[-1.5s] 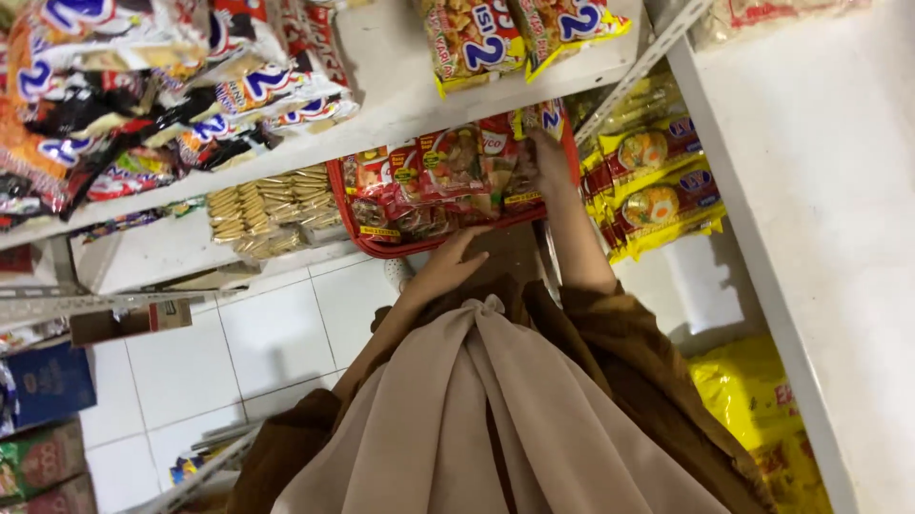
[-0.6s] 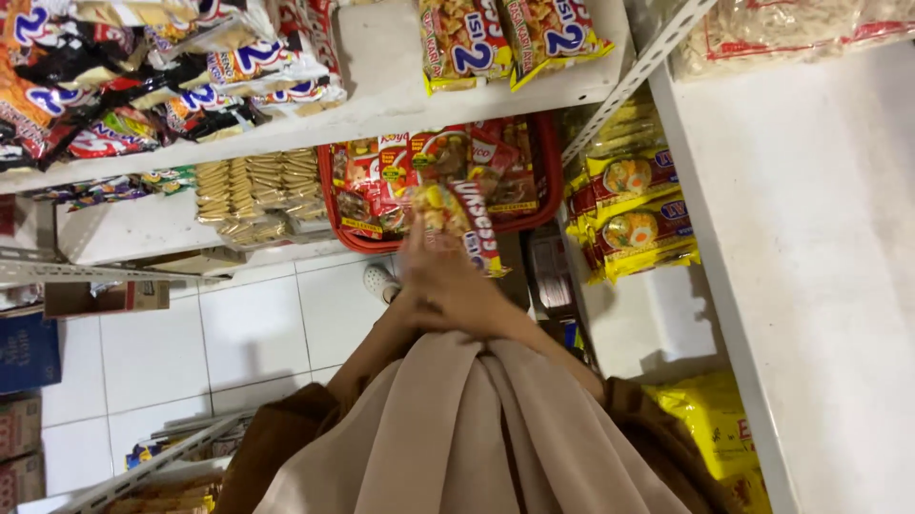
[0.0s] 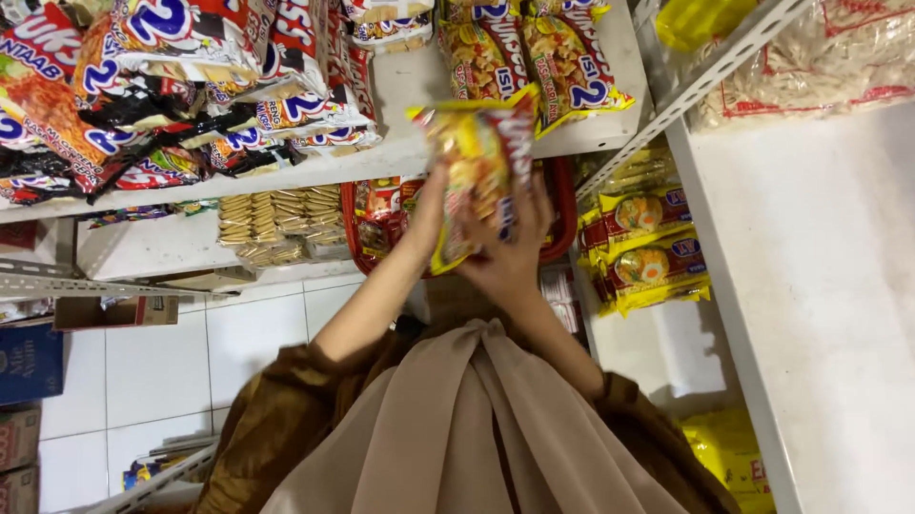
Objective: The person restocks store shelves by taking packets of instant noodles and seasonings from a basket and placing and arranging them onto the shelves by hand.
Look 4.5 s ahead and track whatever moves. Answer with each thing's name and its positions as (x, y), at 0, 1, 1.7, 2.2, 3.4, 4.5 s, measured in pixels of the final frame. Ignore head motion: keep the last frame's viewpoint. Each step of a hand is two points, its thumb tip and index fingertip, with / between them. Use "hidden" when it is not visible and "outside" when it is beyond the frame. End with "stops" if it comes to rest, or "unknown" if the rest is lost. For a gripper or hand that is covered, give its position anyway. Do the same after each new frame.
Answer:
yellow Sukses instant noodle packet: (479, 171) (582, 48) (586, 86) stops
yellow Sukses instant noodle packet: hidden hidden hidden hidden (448, 225) (476, 69)
left hand: (436, 163)/(478, 156) (475, 166)/(482, 101) (468, 180)/(473, 138) (426, 212)/(410, 192) (383, 242)/(409, 224) (437, 54)/(433, 41)
right hand: (463, 245)/(468, 210) (586, 100)/(587, 66) (538, 203)/(591, 164) (476, 257)/(480, 226) (463, 232)/(471, 215) (492, 144)/(468, 113)

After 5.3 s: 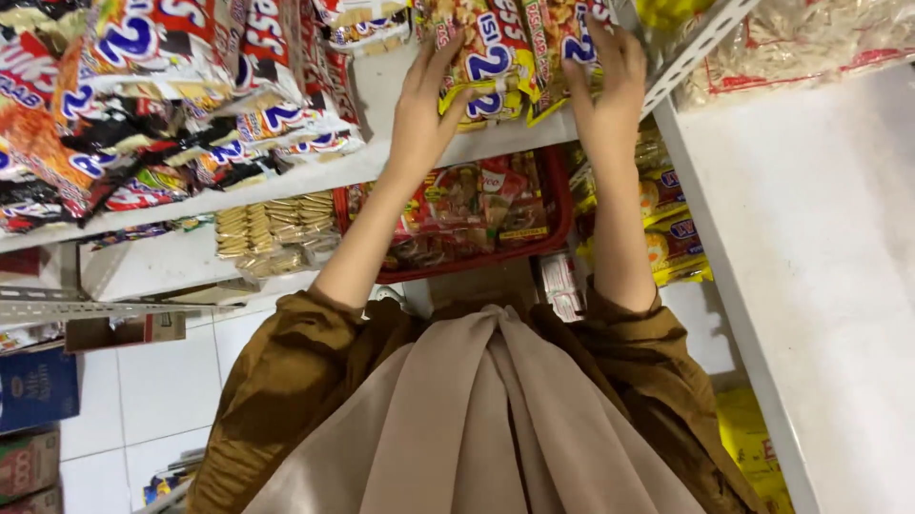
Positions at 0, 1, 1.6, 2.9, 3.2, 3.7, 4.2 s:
yellow Sukses instant noodle packet: (483, 40) (483, 69) (483, 69) hidden hidden hidden hidden
red Royco beef seasoning packet: hidden (448, 196) (444, 221) outside outside outside outside
left hand: (474, 89)/(458, 37) (448, 250)/(420, 223) (427, 397)/(436, 362) outside outside outside outside
right hand: (569, 64)/(593, 23) (456, 234)/(458, 228) (460, 245)/(458, 243) outside outside outside outside

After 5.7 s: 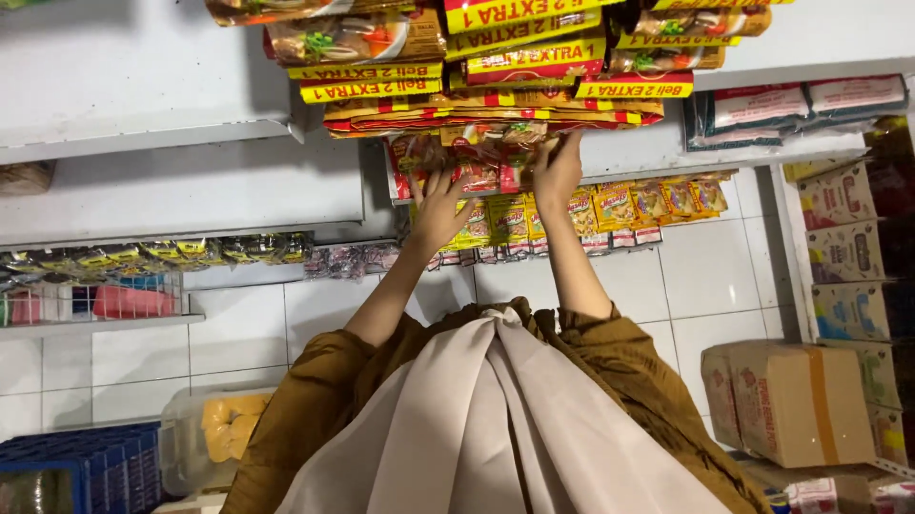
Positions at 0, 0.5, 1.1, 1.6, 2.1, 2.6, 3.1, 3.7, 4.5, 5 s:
red Royco beef seasoning packet: (493, 157) (504, 151) (517, 158) (526, 161) (536, 132) stops
left hand: (473, 201)/(464, 170) (453, 167)/(430, 130) (464, 201)/(453, 167) (472, 144)/(455, 116) (595, 190)/(592, 153) (822, 326)/(850, 308) outside outside outside (810, 359)/(834, 339)
right hand: (544, 151)/(570, 128) (482, 163)/(482, 151) (478, 189)/(490, 159) (504, 204)/(515, 162) (644, 230)/(666, 196) (841, 336)/(852, 324) outside outside outside (912, 413)/outside

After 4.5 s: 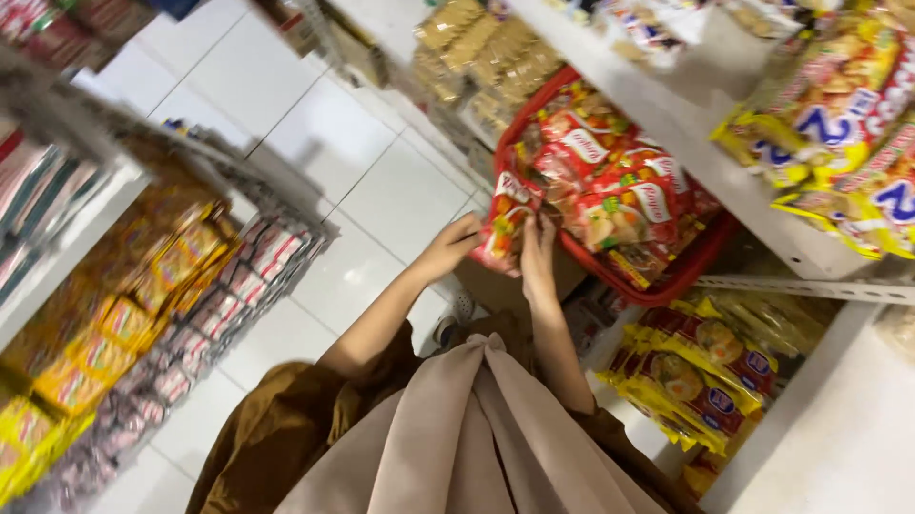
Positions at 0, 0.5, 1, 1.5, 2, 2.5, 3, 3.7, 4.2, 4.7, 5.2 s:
red Royco beef seasoning packet: (508, 221) (248, 426) outside outside outside outside outside outside outside stops
left hand: (480, 237)/(480, 238) (192, 454)/(213, 407) outside outside outside outside outside outside outside outside/(5, 495) (260, 475)/(276, 442)
right hand: (529, 221)/(530, 214) (197, 501)/(154, 462) outside outside outside outside outside outside outside outside/(39, 496) (275, 472)/(290, 448)

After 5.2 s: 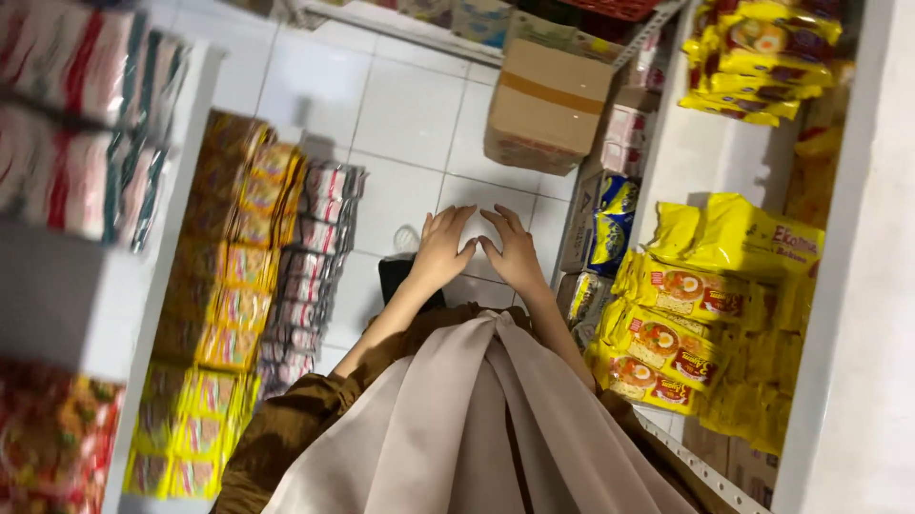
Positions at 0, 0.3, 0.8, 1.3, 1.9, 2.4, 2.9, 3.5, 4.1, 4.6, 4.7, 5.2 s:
red Royco chicken seasoning packet: hidden hidden outside outside outside (449, 38) (389, 349) (236, 427) (42, 445) (52, 458) (34, 475) (37, 451)
left hand: (473, 244)/(473, 207) (515, 140)/(521, 110) outside outside outside (426, 70)/(441, 36) (383, 389)/(361, 337) (253, 429)/(230, 436) (132, 454)/(67, 477) (122, 467)/(53, 493) (129, 471)/(59, 484) (234, 397)/(215, 379)
right hand: (482, 240)/(485, 213) (532, 153)/(534, 133) (601, 23)/(607, 12) outside outside (480, 43)/(485, 23) (463, 381)/(395, 388) (251, 393)/(230, 390) (110, 452)/(48, 450) (135, 461)/(78, 436) (129, 463)/(71, 442) (255, 379)/(237, 355)

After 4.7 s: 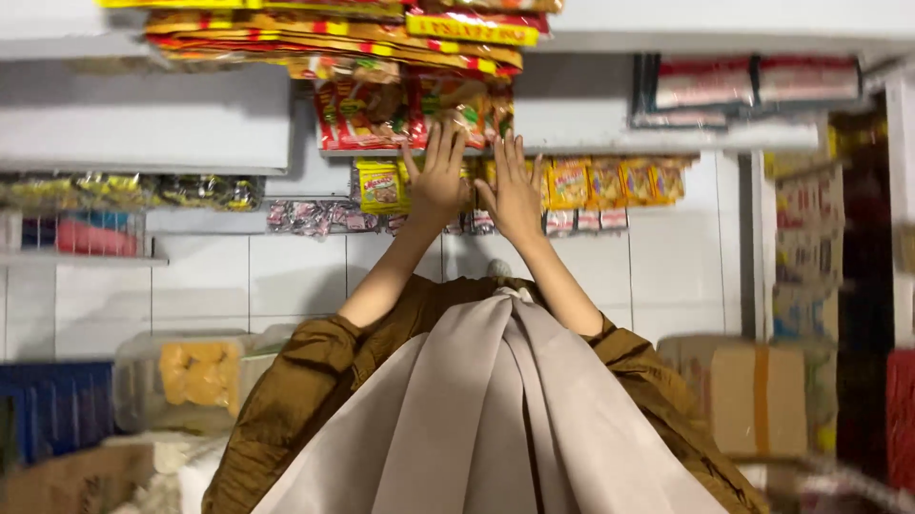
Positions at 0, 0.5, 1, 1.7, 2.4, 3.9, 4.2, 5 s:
red Royco chicken seasoning packets: hidden hidden hidden hidden outside outside (868, 409) (508, 392)
left hand: (462, 179)/(459, 133) (595, 277)/(613, 260) (742, 421)/(794, 403) (832, 473)/(885, 465) outside outside (821, 381)/(837, 368) (465, 391)/(485, 363)
right hand: (478, 181)/(501, 136) (626, 298)/(654, 281) (752, 422)/(803, 428) (864, 512)/outside outside outside (853, 435)/(914, 399) (523, 442)/(503, 402)

